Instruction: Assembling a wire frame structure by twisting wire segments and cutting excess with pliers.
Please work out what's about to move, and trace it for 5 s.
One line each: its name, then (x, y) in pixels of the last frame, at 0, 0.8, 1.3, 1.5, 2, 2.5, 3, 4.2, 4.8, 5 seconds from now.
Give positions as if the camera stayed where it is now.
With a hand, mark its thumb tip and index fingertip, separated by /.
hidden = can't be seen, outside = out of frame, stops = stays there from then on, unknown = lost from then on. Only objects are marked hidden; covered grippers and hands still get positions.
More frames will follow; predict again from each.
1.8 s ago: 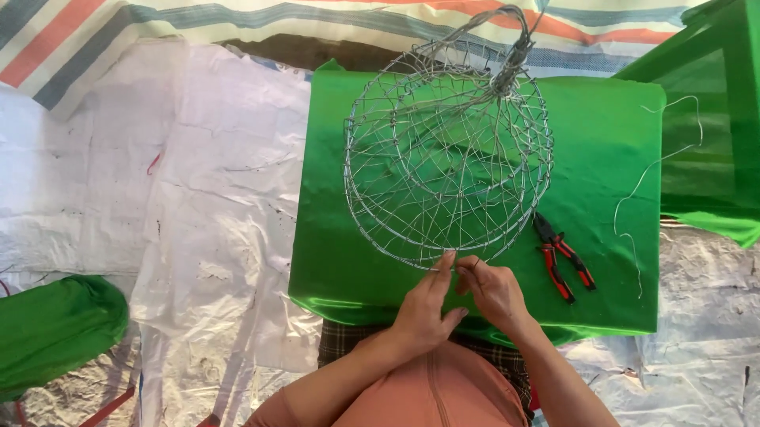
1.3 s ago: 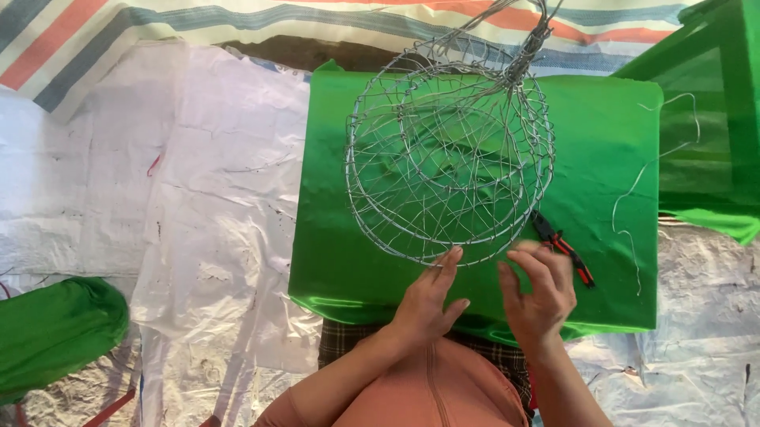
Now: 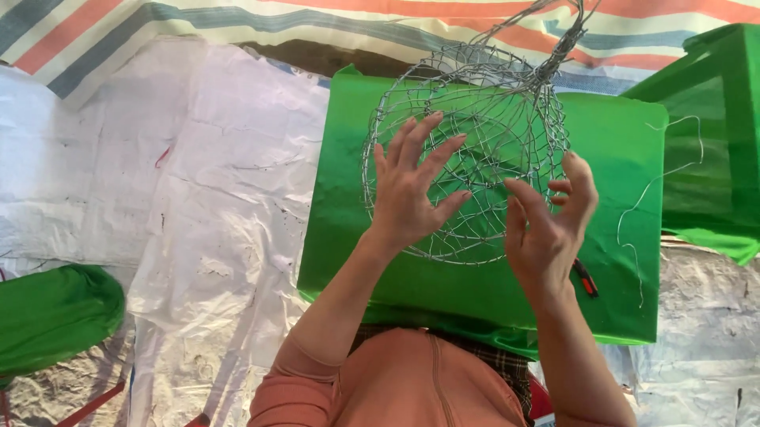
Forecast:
wire mesh basket frame: (467, 159) (470, 155) (468, 156) (461, 159) (461, 159) (461, 159) (463, 159) (474, 139) stops
left hand: (472, 192)/(465, 139) (456, 187)/(456, 147) (428, 192)/(412, 152) (390, 242)/(386, 229) (422, 286)/(423, 267) (451, 315)/(437, 264) (451, 302)/(448, 262) (434, 247)/(448, 238) (440, 252)/(451, 242) (440, 252)/(447, 243)
right hand: (518, 190)/(507, 180) (494, 183)/(495, 175) (508, 192)/(513, 179) (528, 242)/(530, 242) (486, 277)/(488, 266) (487, 266)/(487, 261) (471, 257)/(468, 256) (490, 240)/(489, 240) (491, 246)/(489, 246) (489, 250)/(489, 250)

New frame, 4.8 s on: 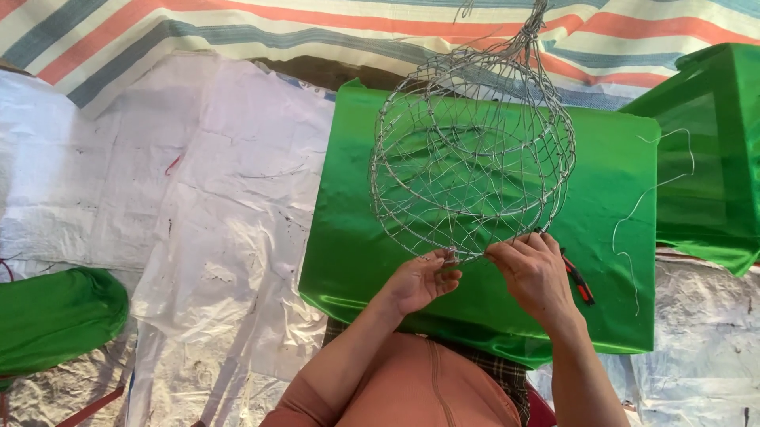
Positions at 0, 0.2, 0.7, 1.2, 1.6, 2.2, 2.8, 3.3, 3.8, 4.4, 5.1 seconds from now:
wire mesh basket frame: (473, 152) (471, 153) (472, 159) (470, 165) (470, 166) (467, 170) (470, 169) (468, 166) (471, 168) (468, 171) (474, 172)
left hand: (439, 260)/(450, 251) (439, 261)/(446, 251) (439, 262)/(442, 252) (421, 276)/(424, 263) (427, 265)/(430, 243) (431, 258)/(434, 273) (434, 255)/(428, 279) (426, 258)/(426, 248) (452, 236)/(454, 213) (466, 234)/(443, 237) (535, 147)/(520, 65)
right hand: (489, 253)/(487, 253) (487, 257)/(487, 257) (484, 261)/(484, 259) (489, 268)/(486, 259) (488, 273)/(485, 260) (476, 272)/(477, 262) (476, 269)/(479, 263) (475, 272)/(477, 257) stops

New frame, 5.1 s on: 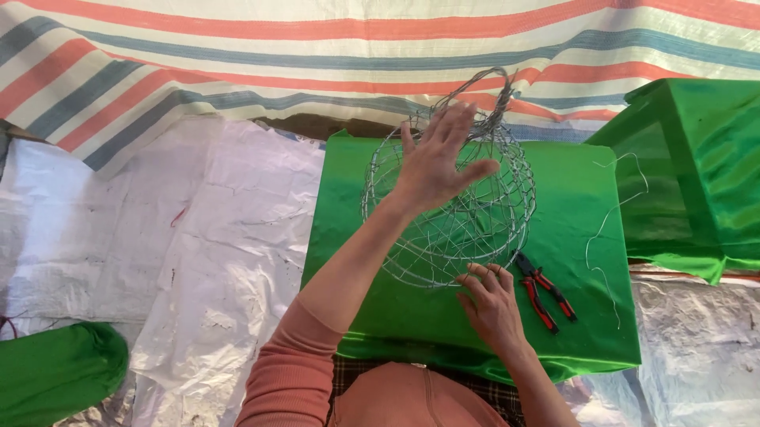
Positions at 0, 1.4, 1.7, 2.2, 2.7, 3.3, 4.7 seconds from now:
wire mesh basket frame: (449, 197) (419, 184) (414, 180) (413, 179) (412, 183) (416, 170) (420, 178)
left hand: (493, 170)/(474, 104) (433, 208)/(415, 166) (428, 248)/(418, 222) (429, 247)/(421, 242) (427, 245)/(421, 242) (437, 222)/(432, 219) (406, 274)/(410, 254)
right hand: (462, 295)/(460, 277) (440, 257)/(463, 238) (419, 247)/(457, 222) (429, 249)/(453, 222) (432, 247)/(453, 219) (439, 230)/(470, 193) (442, 269)/(444, 263)

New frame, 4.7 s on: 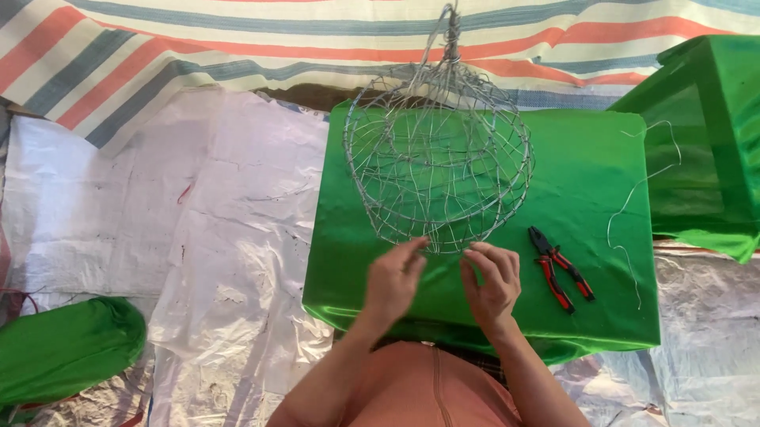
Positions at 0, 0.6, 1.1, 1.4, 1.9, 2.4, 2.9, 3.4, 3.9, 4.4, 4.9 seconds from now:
wire mesh basket frame: (439, 159) (444, 148) (448, 148) (447, 153) (458, 147) (457, 174) (469, 169) (486, 169) (484, 175) (489, 184) (482, 176)
left hand: (424, 261)/(428, 240) (470, 255)/(462, 229) (475, 261)/(468, 239) (442, 269)/(447, 246) (381, 101)/(369, 82) (372, 201)/(351, 169) (392, 136)/(390, 110) (424, 146)/(409, 118) (421, 144)/(407, 115) (434, 168)/(413, 136) (400, 145)/(372, 122)
right hand: (462, 256)/(464, 250) (459, 230)/(460, 216) (462, 220)/(461, 221) (486, 232)/(487, 226) (561, 159)/(558, 145) (577, 157)/(561, 143) (590, 149)/(558, 132) (586, 147)/(560, 136) (588, 156)/(565, 145) (576, 172)/(549, 158) (590, 162)/(568, 151)

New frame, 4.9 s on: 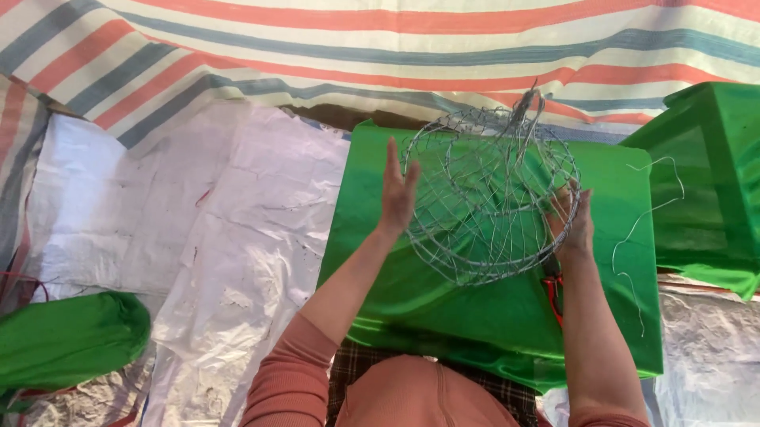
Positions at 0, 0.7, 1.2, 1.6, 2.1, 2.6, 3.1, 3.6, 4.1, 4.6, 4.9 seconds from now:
wire mesh basket frame: (490, 196) (510, 184) (488, 199) (469, 202) (475, 192) (479, 192) (481, 193) (483, 191) (504, 189) (498, 199) (496, 196)
left hand: (417, 161)/(391, 138) (400, 162)/(421, 143) (388, 231)/(391, 202) (400, 247)/(379, 213) (439, 242)/(426, 186) (431, 226)/(432, 183) (430, 249)/(435, 186) (433, 244)/(429, 183) (473, 236)/(474, 175) (449, 227)/(453, 180) (434, 208)/(429, 176)
right hand: (592, 190)/(571, 179) (632, 197)/(598, 183) (601, 165)/(566, 157) (598, 164)/(599, 152) (443, 261)/(455, 251) (444, 254)/(462, 254) (445, 258)/(463, 255) (453, 255)/(466, 250) (501, 251)/(508, 246) (496, 247)/(507, 257) (494, 247)/(504, 255)

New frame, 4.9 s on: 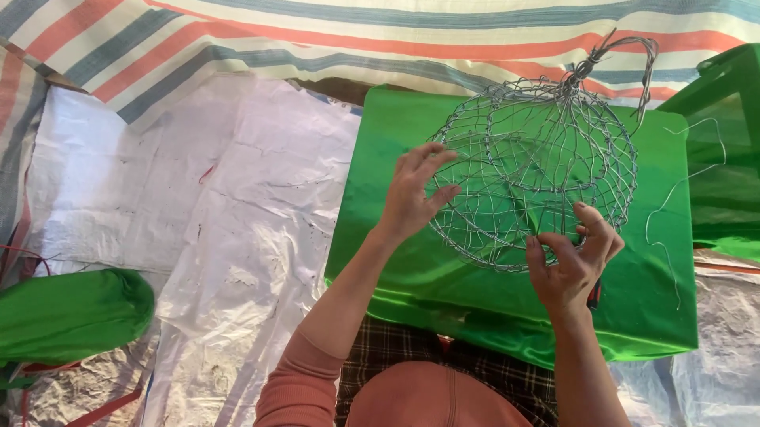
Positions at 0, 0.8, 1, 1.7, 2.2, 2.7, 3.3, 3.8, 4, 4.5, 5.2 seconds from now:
wire mesh basket frame: (532, 176) (535, 175) (533, 174) (534, 175) (536, 173) (541, 173) (537, 192) (528, 154) (534, 139) (503, 177) (491, 172)
left hand: (462, 188)/(457, 153) (472, 207)/(452, 137) (472, 206)/(454, 137) (482, 213)/(454, 131) (499, 224)/(477, 131) (499, 218)/(496, 129) (568, 122)/(546, 89) (569, 90)/(544, 77) (550, 92)/(520, 78) (497, 166)/(467, 119) (488, 247)/(477, 235)
right hand: (529, 231)/(538, 240) (532, 229)/(538, 239) (529, 229)/(535, 238) (529, 228)/(537, 238) (528, 227)/(536, 237) (524, 226)/(535, 236) (545, 237)/(548, 241) (610, 276)/(627, 269) (578, 285)/(590, 271) (508, 277)/(517, 262) (484, 260)/(510, 233)

